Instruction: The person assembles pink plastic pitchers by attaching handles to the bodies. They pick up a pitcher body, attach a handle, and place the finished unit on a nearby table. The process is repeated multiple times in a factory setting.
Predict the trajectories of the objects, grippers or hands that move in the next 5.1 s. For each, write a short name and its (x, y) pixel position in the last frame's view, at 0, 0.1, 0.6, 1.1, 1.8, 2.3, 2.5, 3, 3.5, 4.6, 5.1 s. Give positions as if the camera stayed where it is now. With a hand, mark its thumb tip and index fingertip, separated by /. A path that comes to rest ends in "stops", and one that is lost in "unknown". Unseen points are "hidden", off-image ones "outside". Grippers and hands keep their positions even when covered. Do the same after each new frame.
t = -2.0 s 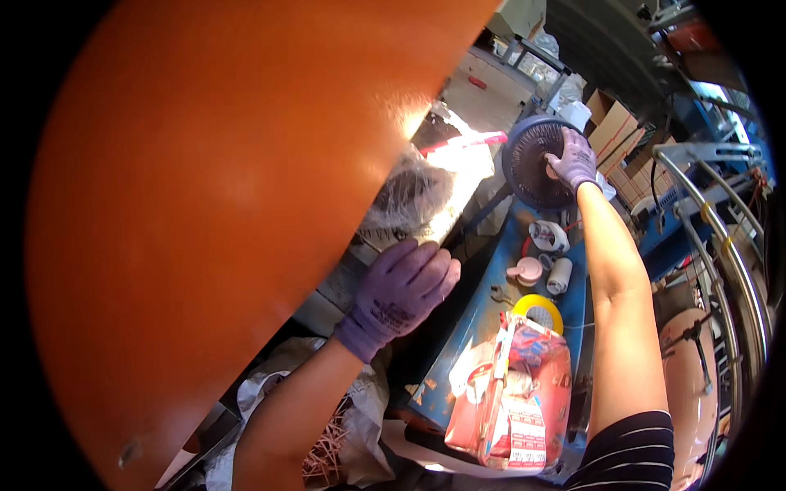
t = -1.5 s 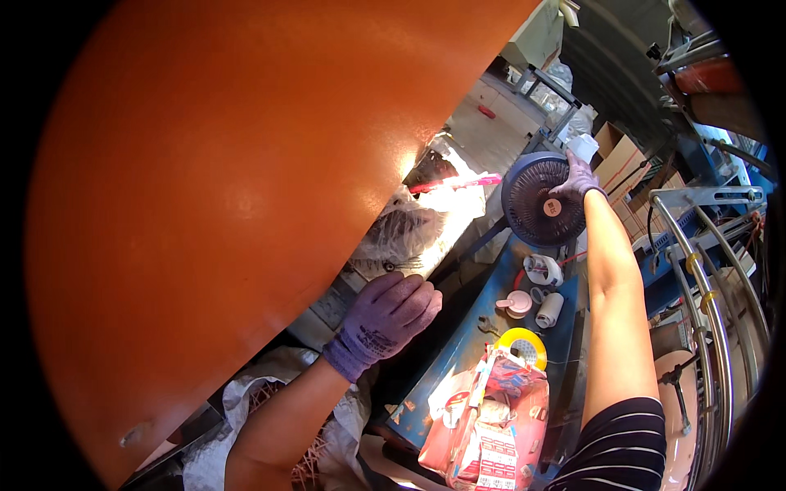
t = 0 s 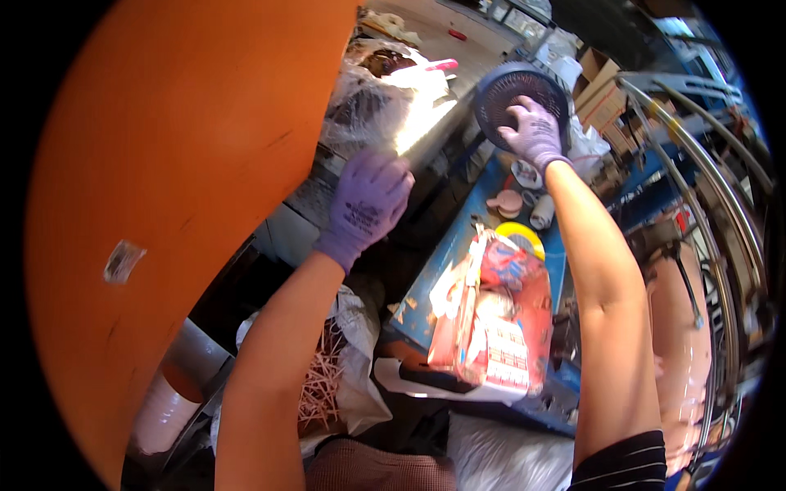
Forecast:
pink plastic pitcher body: (163, 411) (163, 411) (163, 411) (166, 402) outside (358, 487) (360, 486) (368, 488) (367, 488) outside outside
red and white sticker: hidden hidden hidden hidden hidden hidden hidden (441, 487) (424, 482) hidden hidden
left hand: (403, 190)/(410, 178) (404, 188)/(412, 174) (221, 405)/(209, 386) (173, 425)/(141, 379) outside/(317, 478) outside/(322, 466) outside/(322, 464) outside/(326, 469) outside/(328, 471) (245, 443)/(300, 433) outside
right hand: (502, 130)/(510, 109) (486, 155)/(495, 132) outside outside/(449, 490) (483, 382)/(492, 371) (482, 355)/(486, 346) (479, 367)/(485, 363) (453, 487)/(450, 483) (436, 483)/(436, 480) outside outside

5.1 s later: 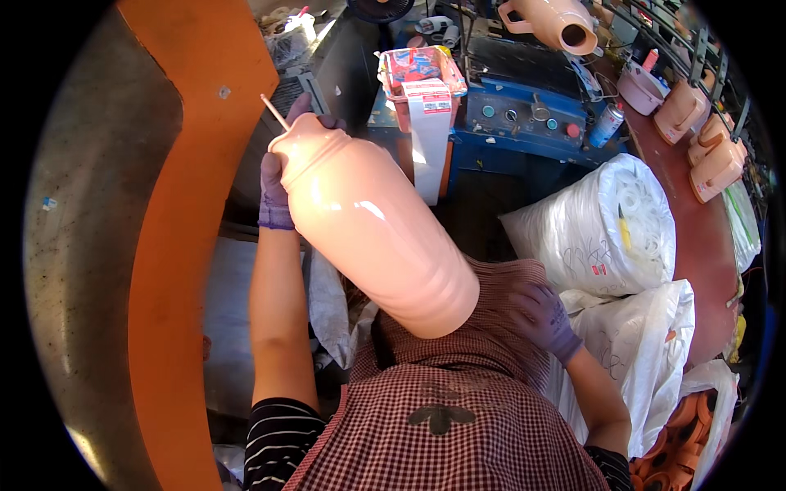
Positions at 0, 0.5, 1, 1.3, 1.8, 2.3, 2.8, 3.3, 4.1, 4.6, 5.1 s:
pink plastic pitcher body: (375, 231) (409, 218) (428, 258) (437, 265) (382, 179) (506, 235) (482, 233) (501, 236) (497, 233) (491, 234) (491, 228)
translucent white plastic ring: hidden hidden hidden hidden hidden hidden (655, 217) (495, 222) (514, 244) (506, 245) (502, 243)
left hand: (261, 160)/(313, 100) (372, 174)/(398, 105) (410, 300)/(431, 166) (422, 289)/(405, 163) (343, 167)/(263, 128) (486, 223)/(459, 156) (480, 225)/(452, 160) (507, 255)/(495, 190) (519, 273)/(515, 203) (516, 274)/(508, 202) (517, 271)/(506, 198)
right hand: (514, 316)/(515, 299) (494, 249)/(486, 217) (413, 264)/(420, 247) (442, 279)/(435, 262) (632, 235)/(633, 234) (640, 229)/(647, 235) (655, 214)/(656, 220) (501, 258)/(499, 219) (512, 267)/(504, 253) (510, 265)/(497, 248) (509, 268)/(497, 249)

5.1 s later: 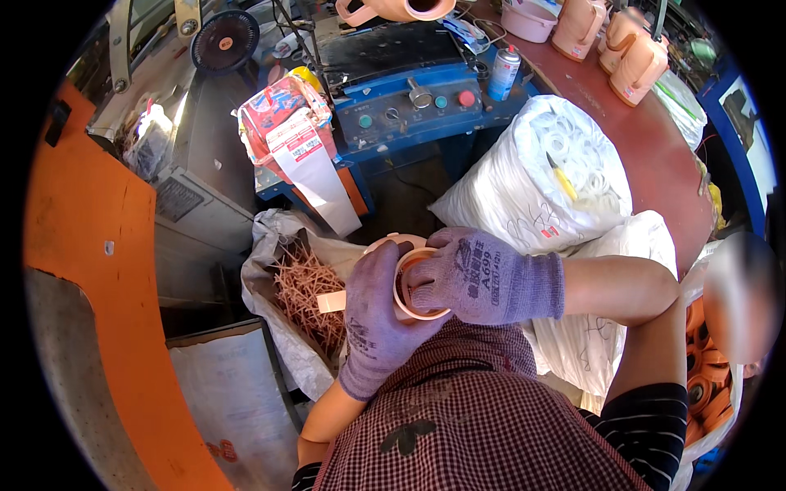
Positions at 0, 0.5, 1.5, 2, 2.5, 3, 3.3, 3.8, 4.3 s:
pink plastic pitcher body: (400, 280) (400, 283) (336, 296) (299, 257) outside outside outside outside outside
pink plastic pitcher body: (400, 7) (400, 7) outside (514, 92) (544, 288) (544, 299) (539, 292) (526, 281) (543, 299)
left hand: (450, 307)/(402, 243) (447, 307)/(403, 251) (332, 319)/(279, 262) (273, 299)/(166, 237) (496, 53)/(458, 6) (415, 18)/outside (428, 25)/outside (418, 21)/outside (396, 18)/outside
right hand: (439, 307)/(417, 296) (434, 304)/(416, 296) (408, 17)/(389, 1) (567, 228)/(538, 192) (569, 272)/(559, 240) (568, 291)/(563, 256) (560, 282)/(554, 246) (543, 267)/(538, 228) (526, 265)/(533, 236)

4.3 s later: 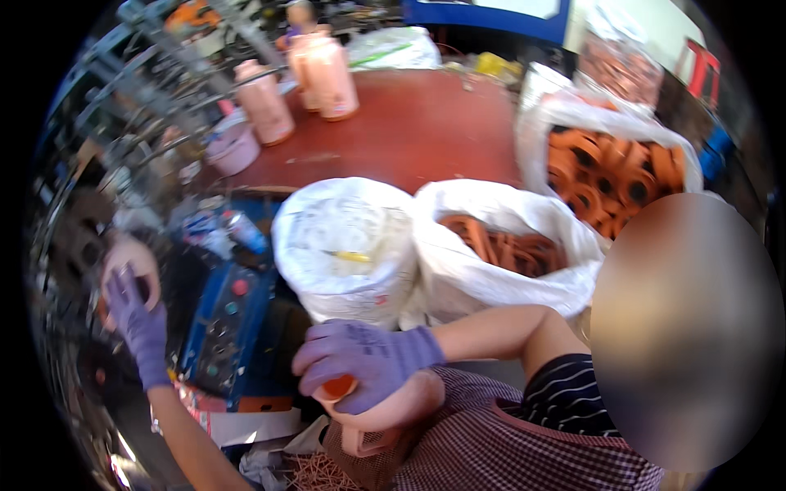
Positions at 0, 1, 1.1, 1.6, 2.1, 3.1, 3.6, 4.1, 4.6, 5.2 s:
pink plastic pitcher body: (381, 399) (375, 413) (377, 404) (384, 405) (368, 412) (315, 453) (311, 459) (294, 446) (327, 424) (345, 438)
red and white sticker: hidden hidden hidden hidden hidden (327, 411) (345, 408) (378, 414) (405, 417) hidden
plastic bag of orange bases: (610, 172) (602, 187) (618, 190) (617, 197) (606, 197) stops
round orange pitcher base: hidden hidden hidden hidden (657, 231) (295, 367) (289, 377) (310, 341) (394, 356) (414, 392)
left hand: (151, 299)/(127, 261) (324, 429)/(266, 384) (323, 430)/(265, 387) (316, 425)/(260, 366) (297, 440)/(256, 386) outside outside outside outside/(227, 475) (300, 482)/(245, 447)
right hand: (341, 398)/(317, 387) (652, 254)/(651, 255) (653, 256)/(650, 256) (602, 254)/(600, 259) (646, 216)/(661, 197) (314, 376)/(295, 354) (321, 391)/(295, 373) (328, 343)/(319, 338) (416, 310)/(393, 302) (515, 170)/(511, 162)

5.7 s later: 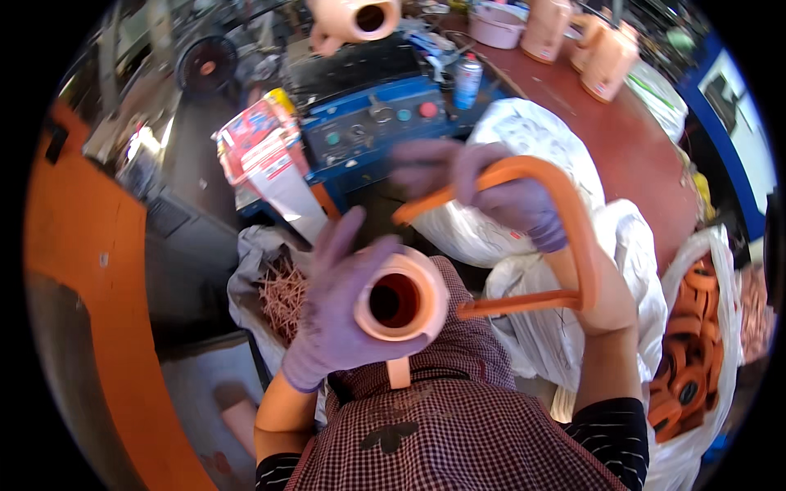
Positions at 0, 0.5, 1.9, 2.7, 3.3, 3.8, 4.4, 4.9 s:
pink plastic pitcher body: (403, 301) (326, 271) (342, 313) (645, 117) (634, 92) (610, 83) stops
pink plastic pitcher body: (243, 423) (243, 423) (243, 423) (243, 423) (243, 423) (243, 423) (232, 424) (182, 352)
round orange pitcher base: hidden hidden hidden hidden (608, 129) (600, 122) (591, 112) (591, 112)
orange U-shaped handle: (540, 215) (390, 203) (372, 185) (580, 97) hidden hidden hidden hidden
left hand: (413, 329)/(389, 243) (358, 294)/(298, 236) (356, 268)/(375, 260) (367, 187)/(365, 172) (299, 301)/(299, 297) (272, 421)/(263, 425) (271, 434)/(241, 440) (270, 411)/(224, 374)
right hand: (497, 202)/(481, 208) (440, 271)/(422, 225) (444, 227)/(444, 242) (632, 196)/(638, 189) (616, 123)/(629, 120) (494, 183)/(477, 170) (407, 214)/(398, 206) (285, 157)/(282, 149)

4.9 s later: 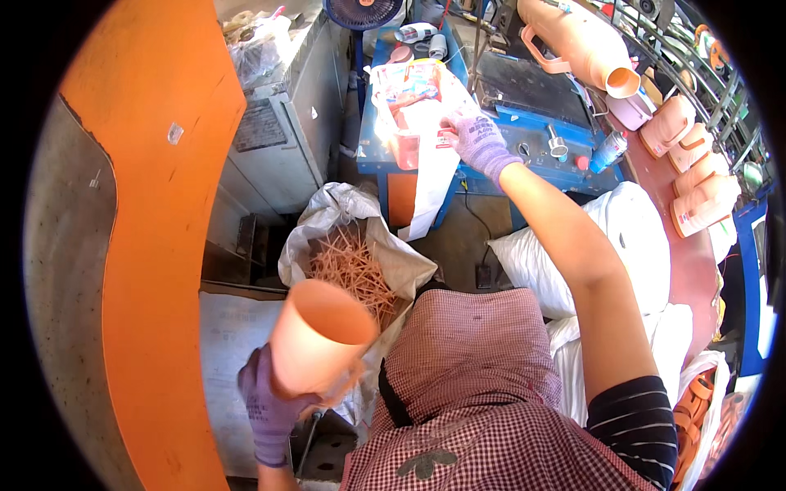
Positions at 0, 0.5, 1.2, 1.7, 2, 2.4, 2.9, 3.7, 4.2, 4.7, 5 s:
pink plastic pitcher body: (314, 344) (451, 296) (471, 302) (478, 302) (480, 310) (483, 362) (426, 340) (656, 358) (637, 379) (449, 320) (547, 335)
red and white sticker: hidden hidden (478, 284) (477, 283) (481, 304) hidden hidden hidden hidden hidden hidden
left hand: (312, 401)/(269, 345) (414, 321)/(391, 277) (422, 326)/(398, 275) (424, 326)/(405, 273) (391, 306)/(372, 268) (299, 281)/(338, 256) (241, 278)/(291, 147) (471, 334)/(480, 241) (478, 441)/(515, 289) (297, 312)/(187, 245) (436, 302)/(289, 238)
right hand: (444, 135)/(443, 126) (466, 187)/(470, 181) (489, 282)/(491, 281) (501, 281)/(506, 268) (487, 287)/(479, 290) (510, 385)/(499, 371) (522, 362)/(518, 342) (483, 361)/(472, 342) (441, 384)/(442, 370) (630, 229)/(633, 212) (633, 250)/(634, 248)

